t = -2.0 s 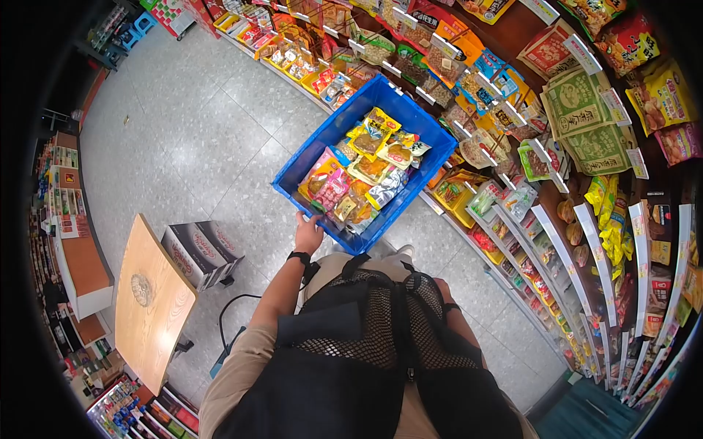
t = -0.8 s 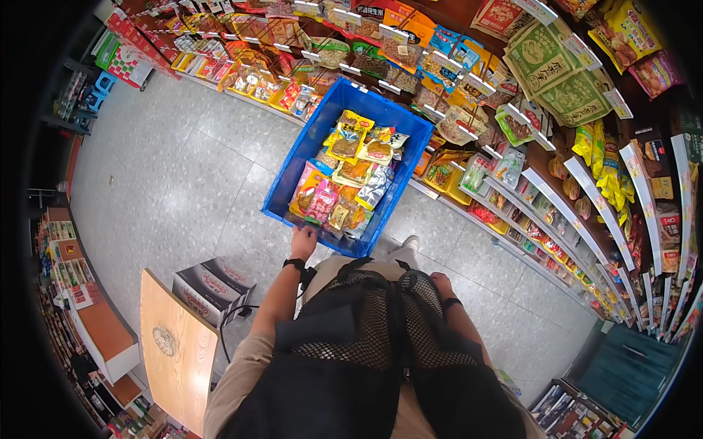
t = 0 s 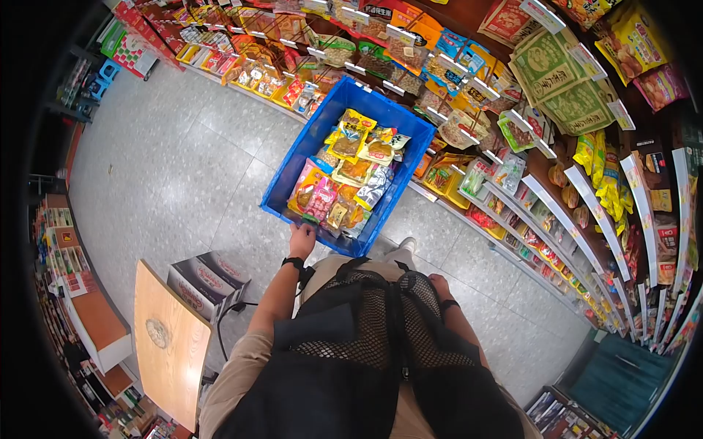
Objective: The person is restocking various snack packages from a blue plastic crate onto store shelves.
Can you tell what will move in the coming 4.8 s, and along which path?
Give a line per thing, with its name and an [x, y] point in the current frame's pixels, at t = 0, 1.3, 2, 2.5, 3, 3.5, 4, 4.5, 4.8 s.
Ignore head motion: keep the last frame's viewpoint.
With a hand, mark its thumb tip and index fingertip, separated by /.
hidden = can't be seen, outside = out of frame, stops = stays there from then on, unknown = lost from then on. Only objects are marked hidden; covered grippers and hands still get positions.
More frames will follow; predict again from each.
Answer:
left hand: [311, 231]/[311, 229] [313, 235]/[311, 229] [317, 241]/[311, 230] stops

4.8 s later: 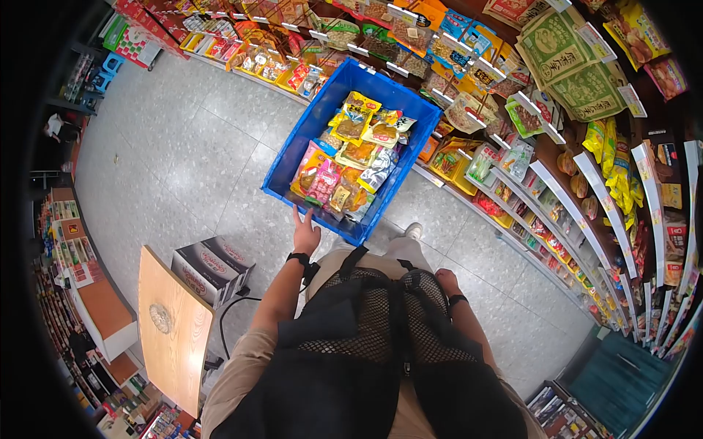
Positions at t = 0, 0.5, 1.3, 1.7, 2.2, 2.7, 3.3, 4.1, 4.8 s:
clear snack bag with yellow label: [341, 196] [341, 196] [341, 196] [341, 196] [343, 197] [344, 191] [407, 187] [566, 296] [598, 283]
left hand: [315, 228]/[312, 210] [317, 228]/[312, 210] [320, 223]/[312, 211] [337, 214]/[331, 207] [347, 223]/[351, 212] [351, 217]/[345, 197] [423, 225]/[415, 195] [561, 297]/[567, 293] [606, 278]/[604, 276]
right hand: [437, 274]/[434, 276] [437, 273]/[435, 275] [440, 275]/[437, 277] [436, 243]/[431, 245] [422, 296]/[415, 296] [420, 284]/[416, 285] [462, 267]/[464, 258] [566, 310]/[567, 305] [598, 292]/[601, 284]

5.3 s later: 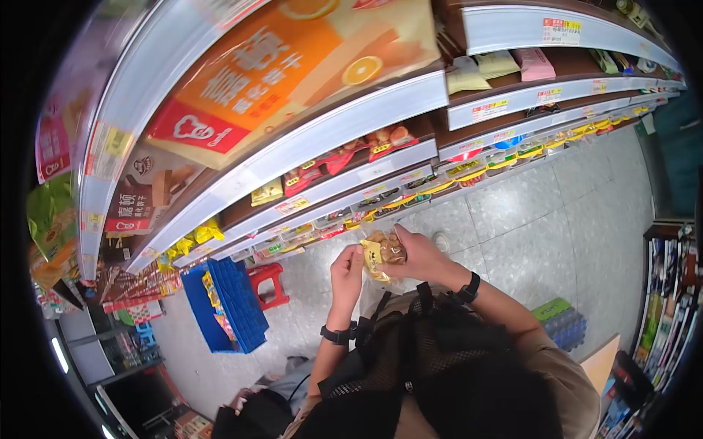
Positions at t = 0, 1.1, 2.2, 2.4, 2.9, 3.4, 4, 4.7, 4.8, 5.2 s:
clear snack bag with yellow label: [382, 254] [523, 299] hidden hidden hidden hidden hidden hidden hidden hidden
left hand: [361, 249]/[367, 253] [523, 316]/[504, 310] [549, 169]/[545, 166] [517, 245]/[515, 246] [498, 333]/[499, 330] [431, 337]/[435, 332] [383, 382]/[388, 378] [299, 399]/[303, 396] [272, 395]/[275, 393] [215, 357]/[218, 356]
right hand: [382, 269]/[396, 242] [540, 314]/[521, 280] [542, 123]/[539, 121] [540, 122]/[538, 122] [559, 149]/[558, 144] [527, 227]/[527, 229] [281, 373]/[280, 369] [243, 369]/[245, 368] [242, 341]/[244, 342] [223, 332]/[224, 333]

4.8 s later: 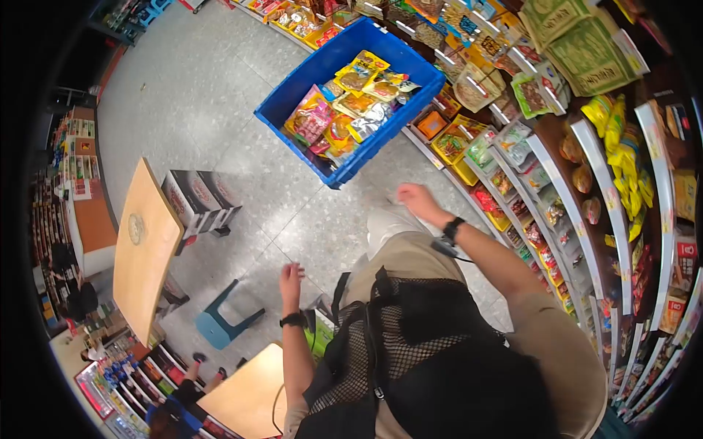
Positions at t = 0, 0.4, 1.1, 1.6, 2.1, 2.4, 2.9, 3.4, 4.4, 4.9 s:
pink hawthorn candy pack: [314, 121] [314, 121] [309, 110] [212, 29] [184, 4] outside outside outside hidden hidden
left hand: [294, 264]/[299, 264] [289, 137]/[291, 140] [303, 109]/[306, 104] [203, 26]/[210, 27] [179, 3]/[183, 1] outside outside outside unknown
right hand: [402, 196]/[401, 199] [349, 133]/[346, 134] [308, 112]/[316, 110] [203, 29]/[221, 20] [182, 2]/outside outside outside outside unknown

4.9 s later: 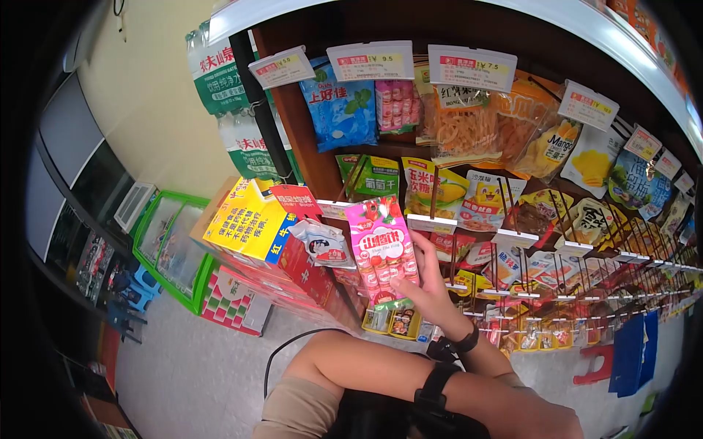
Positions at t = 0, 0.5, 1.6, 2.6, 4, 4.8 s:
pink hawthorn candy pack: [383, 252] hidden [393, 144] [385, 127] [383, 104] [383, 104]
left hand: outside outside [358, 94]/[351, 35] [391, 118]/[339, 37] [426, 324]/[426, 320] outside

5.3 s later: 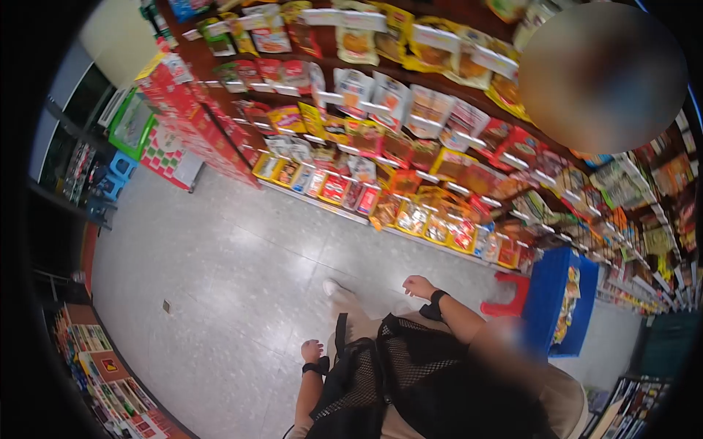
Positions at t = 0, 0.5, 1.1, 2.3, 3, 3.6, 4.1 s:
yellow snack pouch with red circle: hidden [559, 325] [559, 325] [559, 325] [551, 323] [592, 343] [605, 355]
left hand: [314, 340]/[319, 340] [359, 360]/[363, 357] [453, 379]/[457, 377] [541, 358]/[538, 358] [523, 385]/[517, 389] [571, 360]/[568, 359] [603, 357]/[600, 354]
right hand: [405, 283]/[404, 287] [462, 315]/[460, 316] [498, 368]/[495, 370] [567, 335]/[567, 335] [551, 332]/[550, 332] [593, 347]/[593, 347] [606, 356]/[601, 352]

